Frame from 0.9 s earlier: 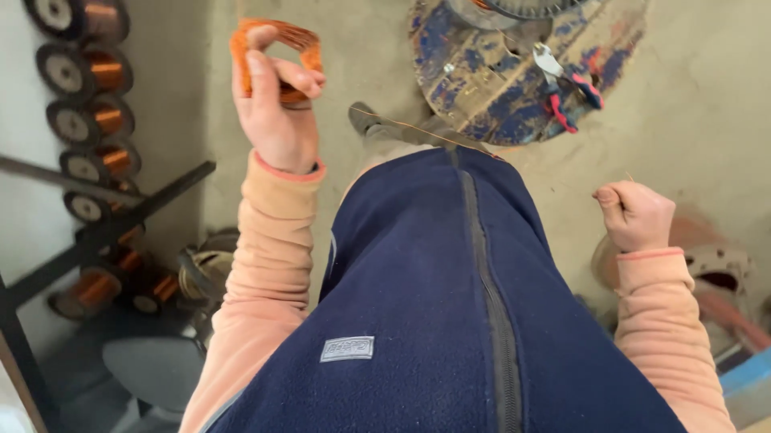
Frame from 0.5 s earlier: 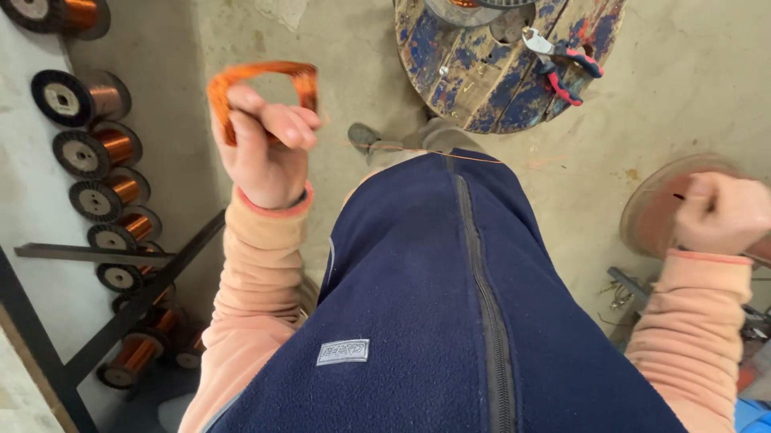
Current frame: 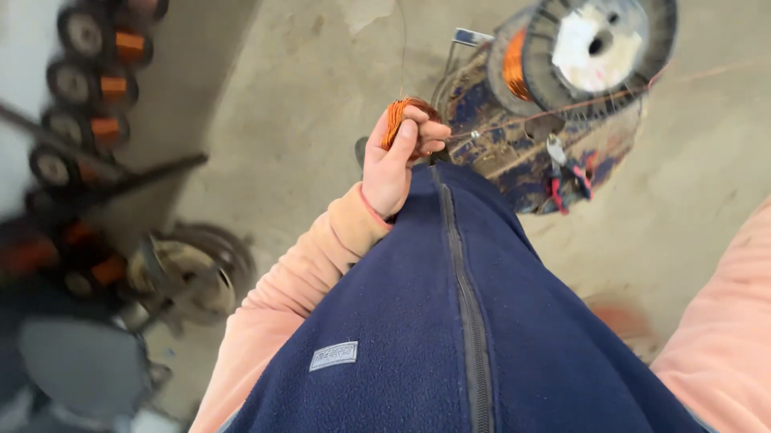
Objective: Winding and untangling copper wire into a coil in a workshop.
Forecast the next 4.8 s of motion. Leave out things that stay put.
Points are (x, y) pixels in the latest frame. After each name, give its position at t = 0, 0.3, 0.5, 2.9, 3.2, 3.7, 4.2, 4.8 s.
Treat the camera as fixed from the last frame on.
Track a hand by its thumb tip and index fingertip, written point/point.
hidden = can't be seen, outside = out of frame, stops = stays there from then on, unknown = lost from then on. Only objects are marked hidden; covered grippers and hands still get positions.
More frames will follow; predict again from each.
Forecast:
copper wire coil: (410, 125) (362, 107) (289, 151) outside outside outside outside (429, 68)
left hand: (404, 124)/(417, 116) (354, 104)/(360, 93) (276, 156)/(278, 143) outside outside outside outside (426, 88)/(450, 86)

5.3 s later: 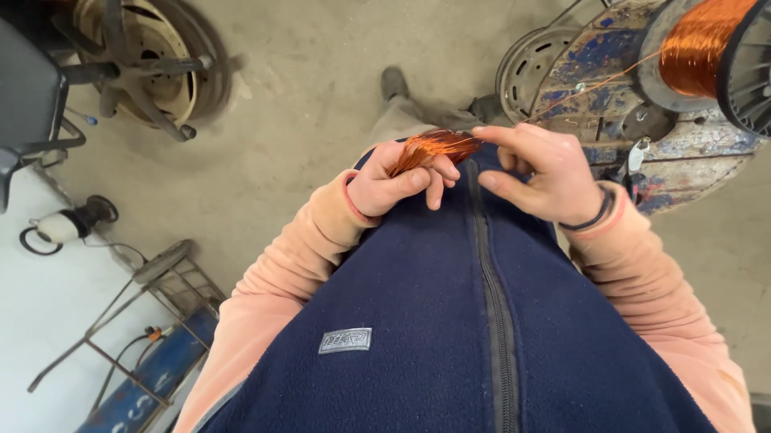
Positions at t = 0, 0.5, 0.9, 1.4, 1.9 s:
copper wire coil: (435, 149) (457, 147) (476, 153) (489, 163) (493, 177)
left hand: (426, 176)/(450, 175) (450, 172)/(480, 170) (461, 158)/(497, 160) (473, 169)/(503, 170) (475, 197)/(478, 209)
right hand: (485, 176)/(479, 136) (539, 161)/(527, 156) (577, 229)/(566, 222) (588, 248)/(577, 240) (564, 226)/(578, 219)

